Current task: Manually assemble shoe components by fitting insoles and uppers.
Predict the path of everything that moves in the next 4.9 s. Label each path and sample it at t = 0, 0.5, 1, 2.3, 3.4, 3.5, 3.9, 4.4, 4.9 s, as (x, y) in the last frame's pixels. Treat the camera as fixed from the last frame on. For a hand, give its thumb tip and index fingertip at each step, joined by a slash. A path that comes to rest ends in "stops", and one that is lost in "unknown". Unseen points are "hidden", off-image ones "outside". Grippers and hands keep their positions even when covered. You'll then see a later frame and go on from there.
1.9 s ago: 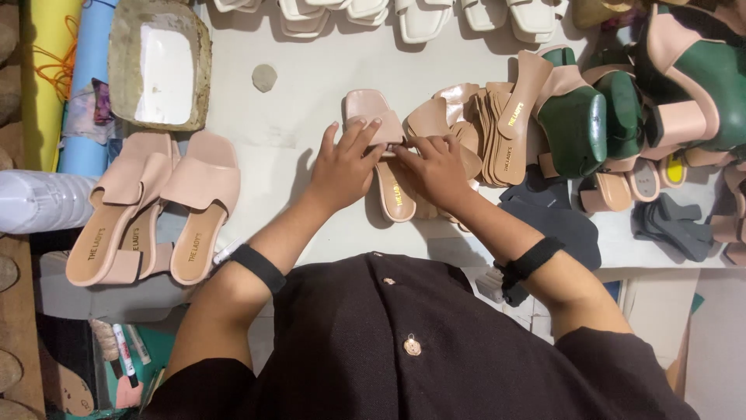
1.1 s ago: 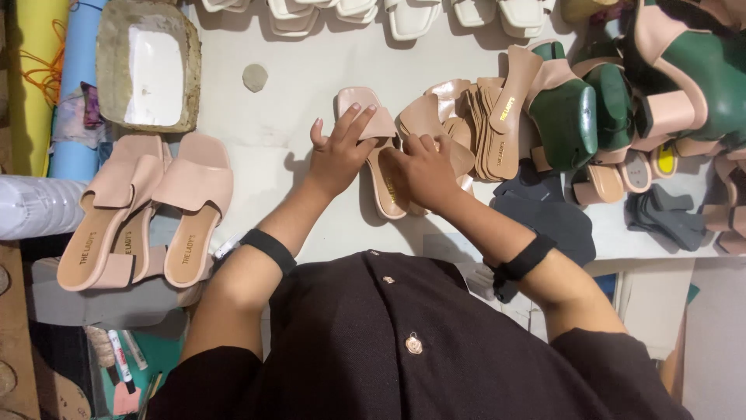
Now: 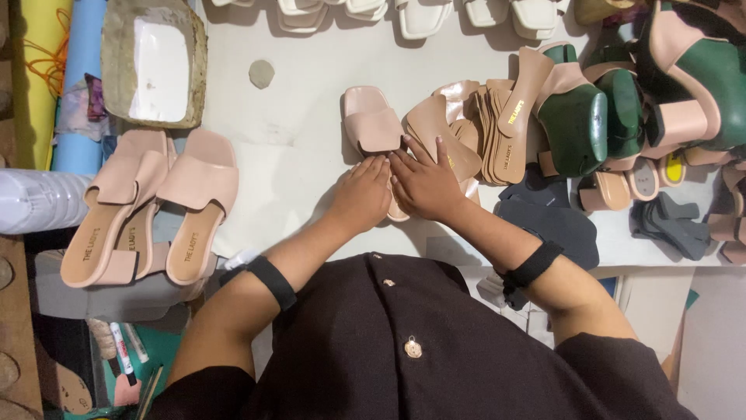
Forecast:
left hand: (383, 186)/(383, 160) (386, 179)/(381, 153) (389, 178)/(383, 162) (381, 199)/(384, 168) (386, 217)/(388, 217) (382, 216)/(383, 218) (378, 190)/(372, 165) (381, 176)/(367, 156) (377, 161)/(366, 171)
right hand: (396, 180)/(394, 153) (390, 170)/(390, 147) (394, 175)/(386, 151) (407, 220)/(394, 216) (403, 224)/(403, 221) (401, 224)/(403, 219) (398, 199)/(392, 181) (390, 174)/(383, 147) (383, 161)/(393, 160)

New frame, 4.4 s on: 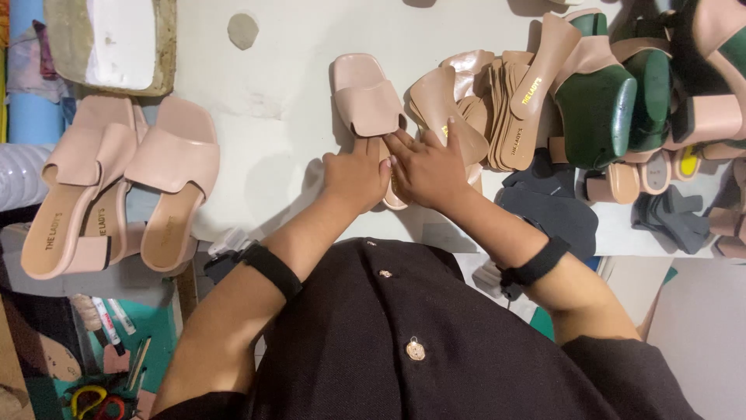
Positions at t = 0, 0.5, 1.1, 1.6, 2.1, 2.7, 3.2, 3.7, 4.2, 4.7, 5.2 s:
pink heeled sandal with tan insole: (374, 129) (373, 130) (373, 131) (376, 134) (374, 134) (373, 132) (375, 130) (375, 133) (375, 129) (380, 140) (384, 143)
left hand: (385, 163)/(371, 138) (381, 145)/(368, 154) (397, 211)/(388, 164) (388, 213)/(386, 177) (375, 219)/(387, 194) (356, 213)/(386, 191) (353, 217)/(385, 183) (383, 199)/(385, 162) (389, 196)/(384, 152) (381, 188)/(388, 155) (424, 206)/(384, 163)
right hand: (395, 162)/(389, 131) (388, 146)/(398, 145) (398, 169)/(390, 142) (389, 147)/(393, 146) (407, 211)/(390, 187) (415, 209)/(391, 201) (404, 217)/(389, 197) (394, 204)/(398, 161) (395, 183)/(389, 135) (394, 197)/(391, 148) (419, 195)/(404, 175)

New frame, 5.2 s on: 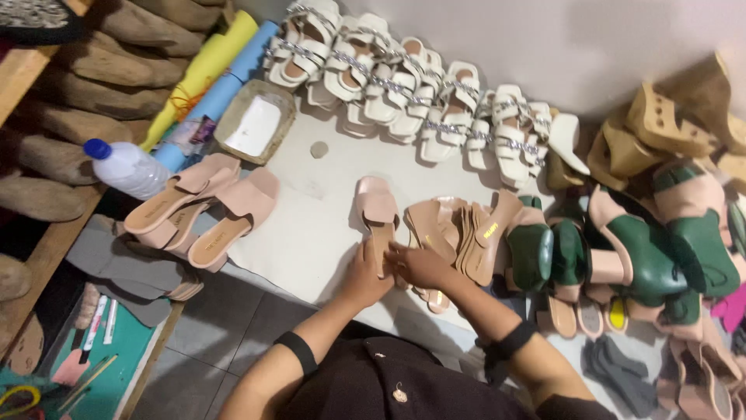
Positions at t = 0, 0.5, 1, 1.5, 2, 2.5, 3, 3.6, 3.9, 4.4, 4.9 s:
pink heeled sandal with tan insole: (378, 224) (377, 228) (370, 229) (312, 240) (250, 231) (229, 216) (233, 211) stops
left hand: (395, 274)/(375, 236) (395, 273)/(371, 225) (358, 304)/(336, 246) (291, 322)/(274, 304) (222, 302)/(198, 301) (190, 267)/(169, 264) (194, 260)/(176, 258) (202, 256)/(182, 240) (202, 255)/(184, 239) (209, 250)/(188, 235) (213, 253)/(180, 229)
right hand: (394, 269)/(386, 254) (404, 274)/(398, 246) (381, 241)/(394, 194) (332, 210)/(334, 217) (267, 197)/(266, 206) (246, 182)/(251, 199) (247, 184)/(257, 199) (217, 197)/(219, 169) (220, 202)/(226, 180) (218, 202)/(225, 183) (219, 196)/(224, 167)

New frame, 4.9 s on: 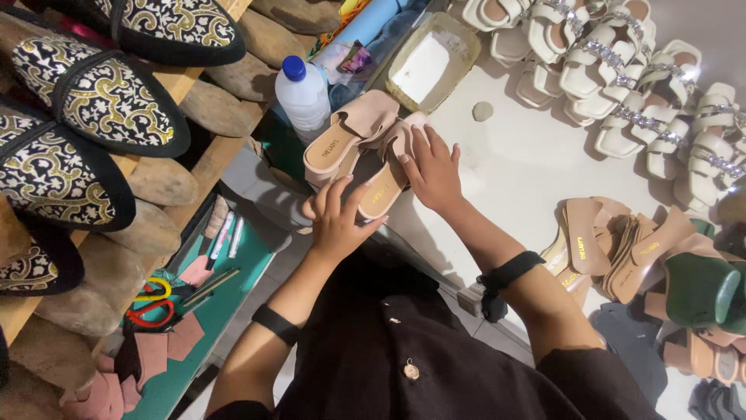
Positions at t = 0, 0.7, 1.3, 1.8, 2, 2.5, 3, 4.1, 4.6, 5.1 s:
pink heeled sandal with tan insole: (394, 167) (395, 164) (412, 172) (412, 172) (412, 172) (412, 172) hidden hidden hidden hidden
left hand: (384, 217)/(365, 186) (387, 228)/(371, 189) (441, 253)/(443, 227) (554, 316)/(576, 301) (603, 350)/(629, 340) outside outside outside outside outside
right hand: (404, 158)/(415, 127) (414, 184)/(424, 144) (604, 270)/(617, 271) (734, 409)/outside outside outside outside outside outside outside

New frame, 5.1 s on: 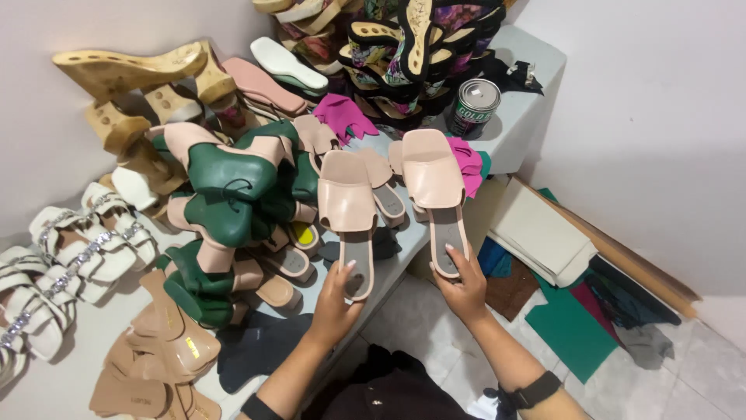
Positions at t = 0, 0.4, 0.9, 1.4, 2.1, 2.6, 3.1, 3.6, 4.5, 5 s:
pink heeled sandal with grey footbed: (349, 222) (339, 225) (374, 174) (351, 151) (355, 218) stops
pink heeled sandal with grey footbed: (437, 199) (459, 208) (420, 175) (418, 177) (385, 150) (398, 154) (405, 175) stops
pink heeled sandal with grey footbed: (382, 187) (382, 187) (382, 187) (382, 187) (381, 206) (385, 194) (374, 182) (381, 227) (392, 232) (375, 211)
pink heeled sandal with grey footbed: (400, 161) (400, 161) (400, 161) (400, 161) (400, 161) (414, 176) (426, 182) (431, 228) (465, 210) (437, 155)
left hand: (364, 297)/(352, 263) (347, 290)/(330, 249) (386, 225)/(367, 183) (373, 203)/(351, 170) (386, 209)/(374, 217) (386, 193)/(386, 201) (366, 169)/(389, 178) (373, 214)/(389, 226) (381, 232)/(394, 236) (352, 231)/(364, 231)
right hand: (432, 265)/(448, 246) (448, 266)/(479, 250) (408, 229)/(436, 216) (413, 222)/(435, 208) (396, 194)/(410, 164) (409, 201)/(442, 161) (427, 185)/(442, 177) (440, 207)/(453, 194) (426, 252)/(423, 242) (437, 212)/(429, 209)

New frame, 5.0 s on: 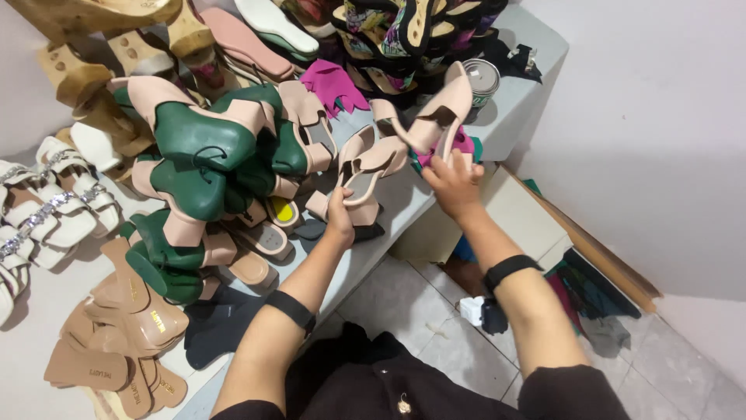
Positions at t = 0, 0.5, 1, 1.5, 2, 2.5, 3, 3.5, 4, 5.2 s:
pink heeled sandal with grey footbed: (372, 175) (369, 165) (294, 249) (143, 408) outside outside outside outside outside outside
pink heeled sandal with grey footbed: (443, 114) (450, 124) (374, 203) (161, 363) outside outside outside (101, 405) (111, 397) (111, 397)
left hand: (346, 194)/(358, 195) (344, 193)/(357, 186) (275, 325)/(278, 296) outside outside outside outside outside outside outside
right hand: (436, 177)/(429, 173) (442, 170)/(443, 157) (422, 247)/(438, 235) (212, 381)/(203, 360) outside outside outside outside outside (149, 364)/(159, 355)

